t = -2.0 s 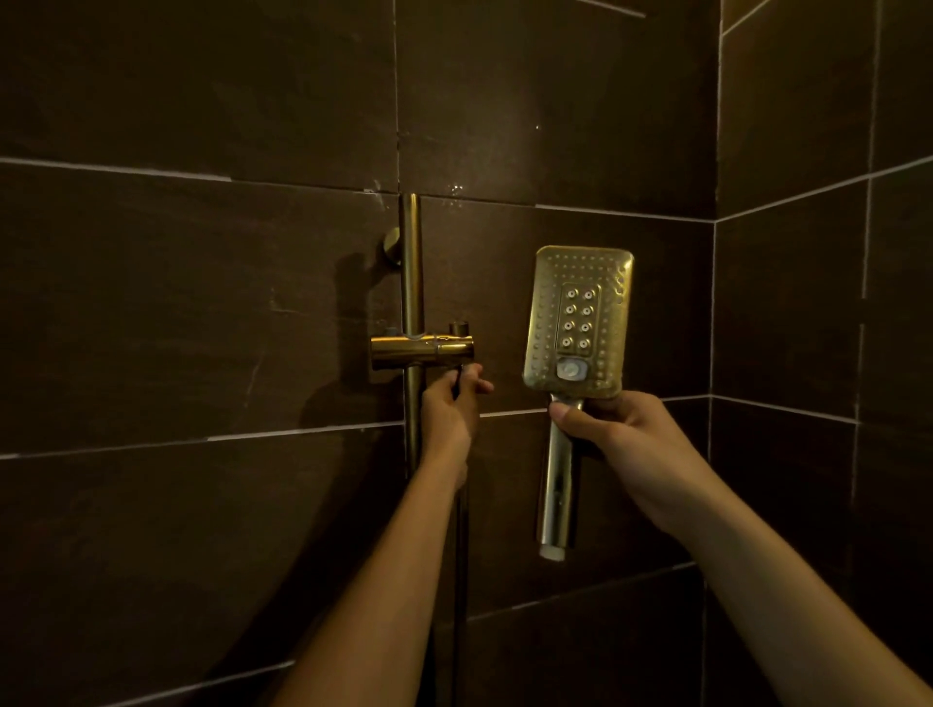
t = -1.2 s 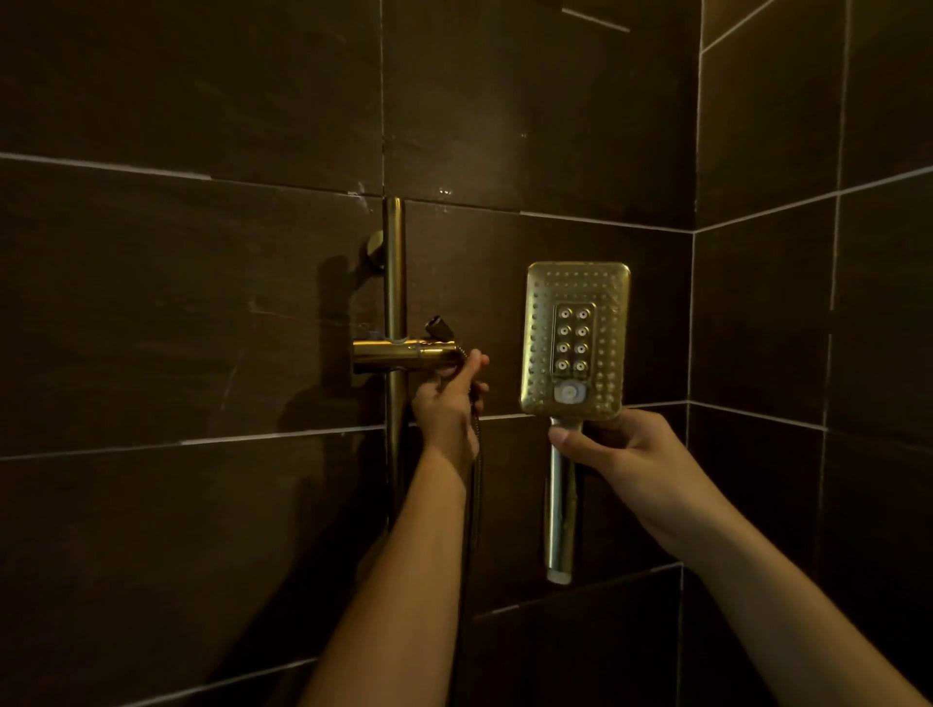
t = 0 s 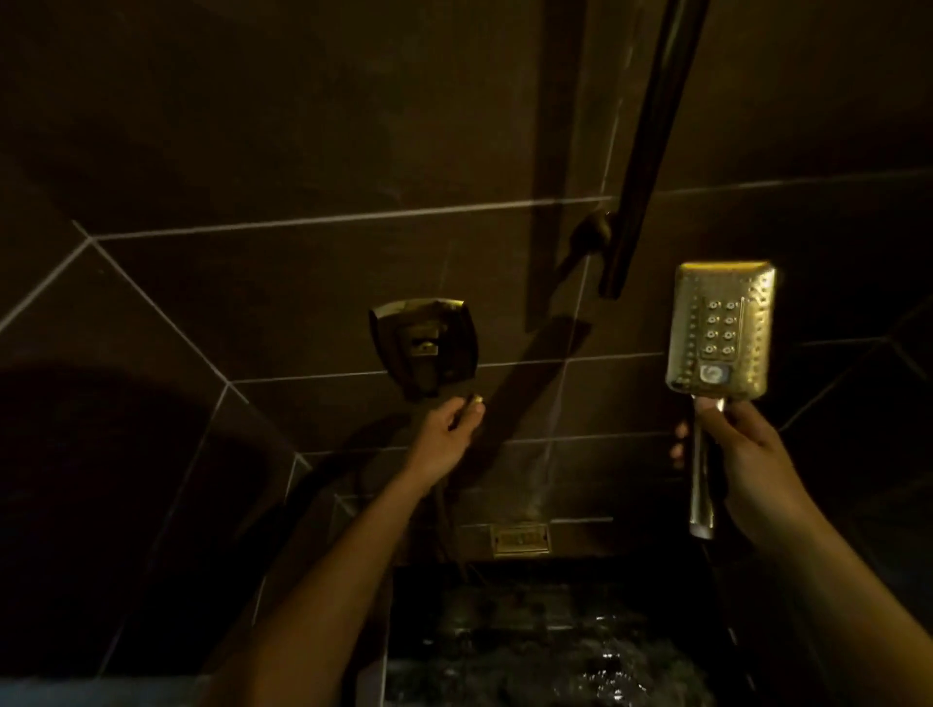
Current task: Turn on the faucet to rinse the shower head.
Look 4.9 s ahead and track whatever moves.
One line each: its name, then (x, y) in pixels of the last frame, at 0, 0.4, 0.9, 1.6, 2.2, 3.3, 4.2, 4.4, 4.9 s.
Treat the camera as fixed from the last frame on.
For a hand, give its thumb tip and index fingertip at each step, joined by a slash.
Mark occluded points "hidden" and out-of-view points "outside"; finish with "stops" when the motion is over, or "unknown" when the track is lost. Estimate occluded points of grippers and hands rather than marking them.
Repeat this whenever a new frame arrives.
rectangular chrome shower head: (714, 369) (639, 428) (622, 449) (628, 474) (656, 495) (715, 477) (709, 484) (709, 485) (717, 489)
metal shower hose: (462, 413) (428, 399) (430, 399) (434, 404) (600, 494) (718, 489) (693, 460) (696, 464) (698, 494)
left hand: (479, 409)/(484, 419) (443, 398)/(441, 412) (445, 395)/(439, 411) (448, 402)/(448, 414) (617, 496)/(609, 508) (727, 494)/(712, 497) (701, 466)/(689, 471) (700, 474)/(690, 474) (703, 506)/(690, 505)
right hand: (700, 393)/(687, 397) (630, 452)/(616, 452) (609, 465)/(602, 471) (618, 499)/(606, 497) (649, 511)/(634, 514) (704, 504)/(689, 498) (703, 502)/(688, 505) (701, 504)/(687, 506) (706, 511)/(695, 507)

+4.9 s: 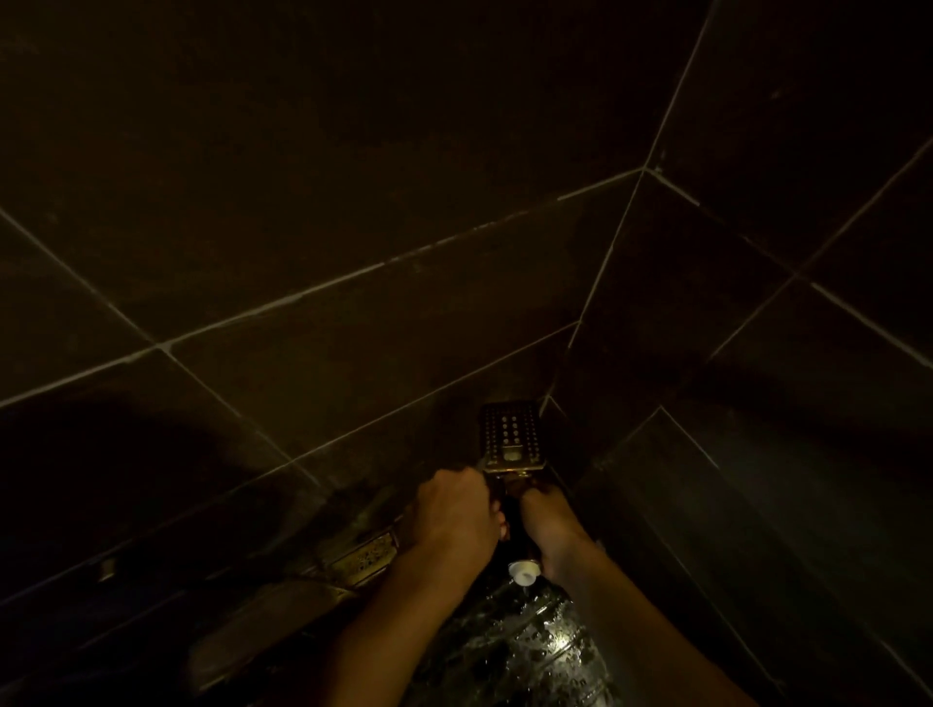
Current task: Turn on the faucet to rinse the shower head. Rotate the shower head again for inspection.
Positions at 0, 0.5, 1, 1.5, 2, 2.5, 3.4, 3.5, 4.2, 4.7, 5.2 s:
rectangular chrome shower head: (512, 455) (507, 453) (511, 451) (508, 457) (494, 459) (414, 441) (281, 337) (281, 329) (364, 167) hidden hidden
metal shower hose: (484, 481) (485, 464) (500, 469) (474, 491) (465, 475) (120, 547) outside outside outside hidden hidden
left hand: (493, 498)/(479, 501) (499, 481)/(489, 486) (513, 473)/(500, 486) (489, 490)/(477, 505) (478, 471)/(466, 489) (155, 537)/(149, 566) outside outside outside unknown
right hand: (507, 491)/(490, 496) (498, 495)/(484, 498) (508, 493)/(490, 494) (501, 491)/(483, 498) (488, 496)/(473, 508) (408, 472)/(394, 488) (282, 403)/(256, 379) (284, 394)/(251, 373) (356, 294)/(319, 243) unknown

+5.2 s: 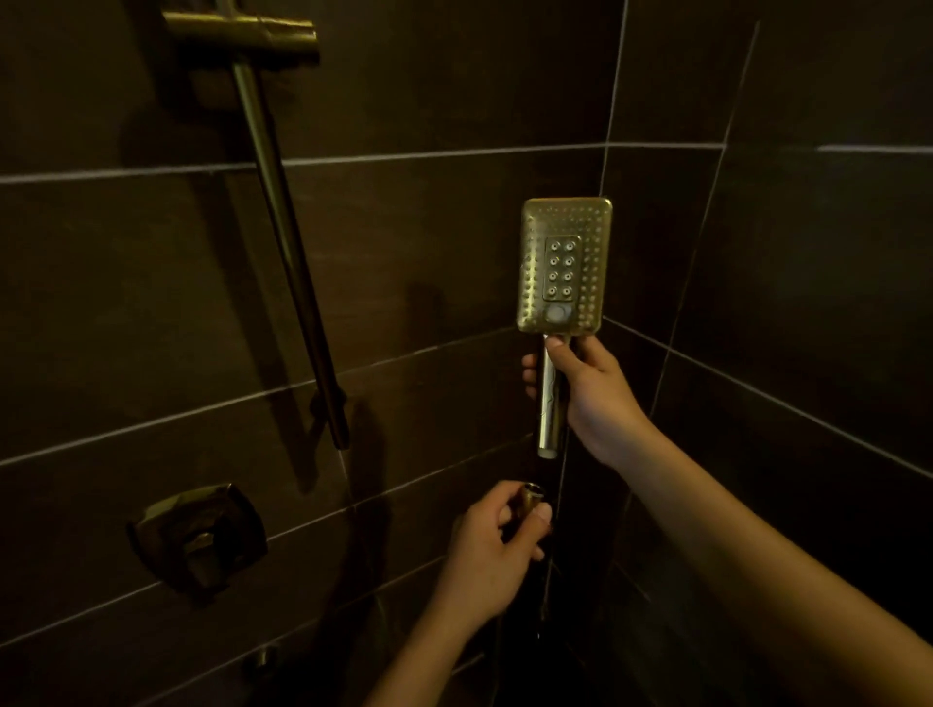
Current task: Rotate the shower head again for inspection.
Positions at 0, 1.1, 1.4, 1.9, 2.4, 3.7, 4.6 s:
rectangular chrome shower head: (560, 300) (556, 270) (531, 280) (511, 305) (509, 343) (487, 365) (459, 359)
metal shower hose: (528, 503) (536, 515) (524, 539) (503, 573) (497, 601) (476, 615) (471, 616)
left hand: (548, 506)/(555, 500) (550, 488)/(561, 477) (541, 501)/(550, 490) (526, 530)/(529, 526) (522, 560)/(526, 543) (498, 571)/(500, 565) (499, 568)/(497, 558)
right hand: (551, 341)/(538, 325) (539, 326)/(520, 314) (515, 338)/(498, 324) (533, 381)/(499, 355) (484, 424)/(485, 411) (455, 464)/(458, 428) (453, 462)/(454, 407)

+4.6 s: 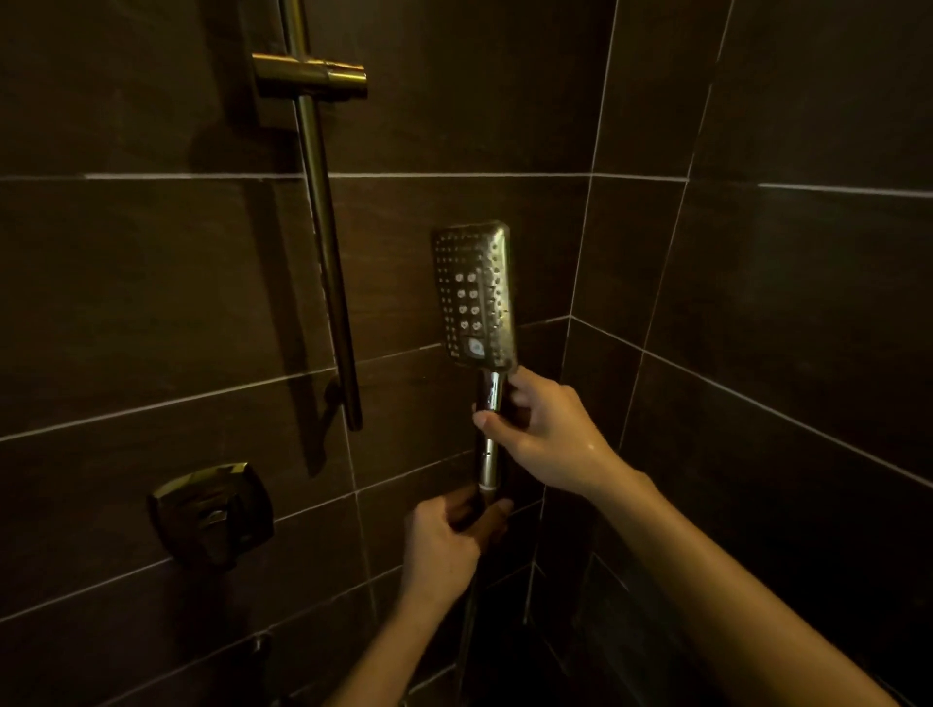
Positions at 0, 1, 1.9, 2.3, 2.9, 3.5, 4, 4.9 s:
rectangular chrome shower head: (480, 332) (511, 330) (503, 342) (481, 332) (465, 335) (481, 321) (492, 328) (482, 333)
metal shower hose: (483, 545) (492, 552) (471, 554) (472, 556) (471, 560) (478, 562) (473, 564) (470, 563)
left hand: (506, 506)/(503, 501) (514, 512)/(516, 509) (487, 514)/(489, 505) (494, 513)/(491, 505) (492, 517)/(489, 504) (500, 517)/(492, 503) (493, 519)/(494, 517) (495, 522)/(465, 507)
right hand: (474, 412)/(473, 372) (473, 417)/(492, 402) (478, 420)/(467, 388) (451, 419)/(460, 399) (460, 425)/(454, 394) (450, 427)/(466, 415) (486, 433)/(459, 403) (454, 422)/(445, 391)

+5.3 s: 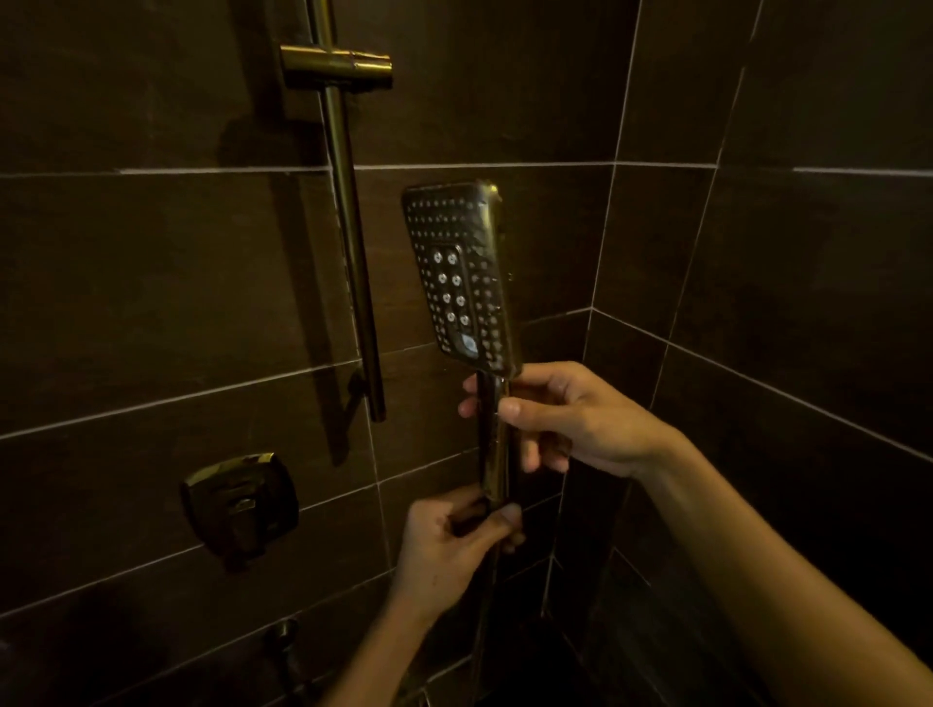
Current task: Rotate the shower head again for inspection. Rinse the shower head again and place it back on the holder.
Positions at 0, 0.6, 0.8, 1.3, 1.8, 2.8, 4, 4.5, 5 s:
rectangular chrome shower head: (472, 318) (509, 312) (511, 313) (528, 315) (551, 326) (406, 431) (496, 505) (502, 509) (512, 509)
metal shower hose: (494, 557) (503, 566) (501, 563) (507, 571) (531, 597) (418, 621) (460, 644) (477, 649) (487, 648)
left hand: (511, 512)/(514, 505) (521, 524)/(521, 521) (520, 512)/(519, 516) (520, 528)/(528, 524) (558, 558)/(572, 568) (472, 589)/(459, 597) (246, 535)/(238, 534) stops
right hand: (507, 407)/(471, 385) (496, 410)/(466, 393) (489, 395)/(472, 387) (500, 412)/(488, 400) (500, 389)/(517, 431) (408, 474)/(399, 486) (479, 530)/(481, 528) (487, 532)/(488, 531) (497, 531)/(499, 528)

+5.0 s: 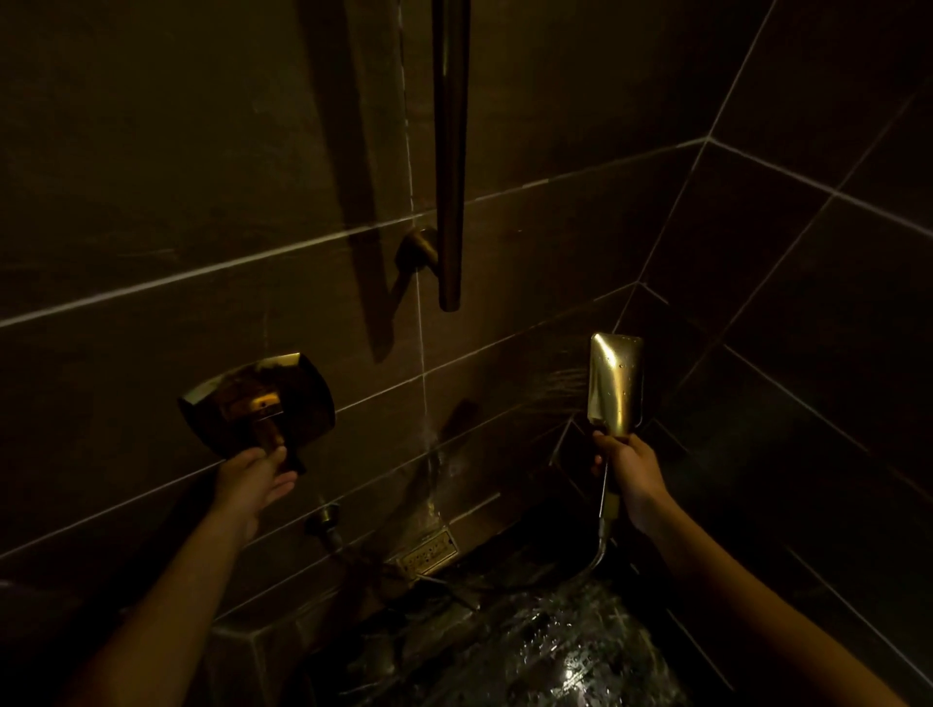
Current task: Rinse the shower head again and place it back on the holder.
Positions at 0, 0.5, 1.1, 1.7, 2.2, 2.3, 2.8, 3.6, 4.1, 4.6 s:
rectangular chrome shower head: (614, 411) (597, 410) (599, 398) (684, 331) (744, 239) (739, 225) (714, 56) hidden hidden hidden
metal shower hose: (596, 561) (591, 555) (598, 546) (644, 483) (694, 435) (695, 421) (681, 305) outside outside outside
left hand: (282, 454)/(263, 447) (281, 460)/(281, 451) (285, 466)/(276, 454) (523, 447)/(524, 432) (720, 392)/(708, 379) (712, 378)/(712, 361) (706, 238)/(701, 219) outside outside outside
right hand: (596, 437)/(594, 432) (583, 437)/(580, 437) (585, 428)/(584, 423) (641, 357)/(640, 365) (707, 280)/(690, 302) (701, 268)/(683, 285) (687, 139)/(677, 136) outside unknown

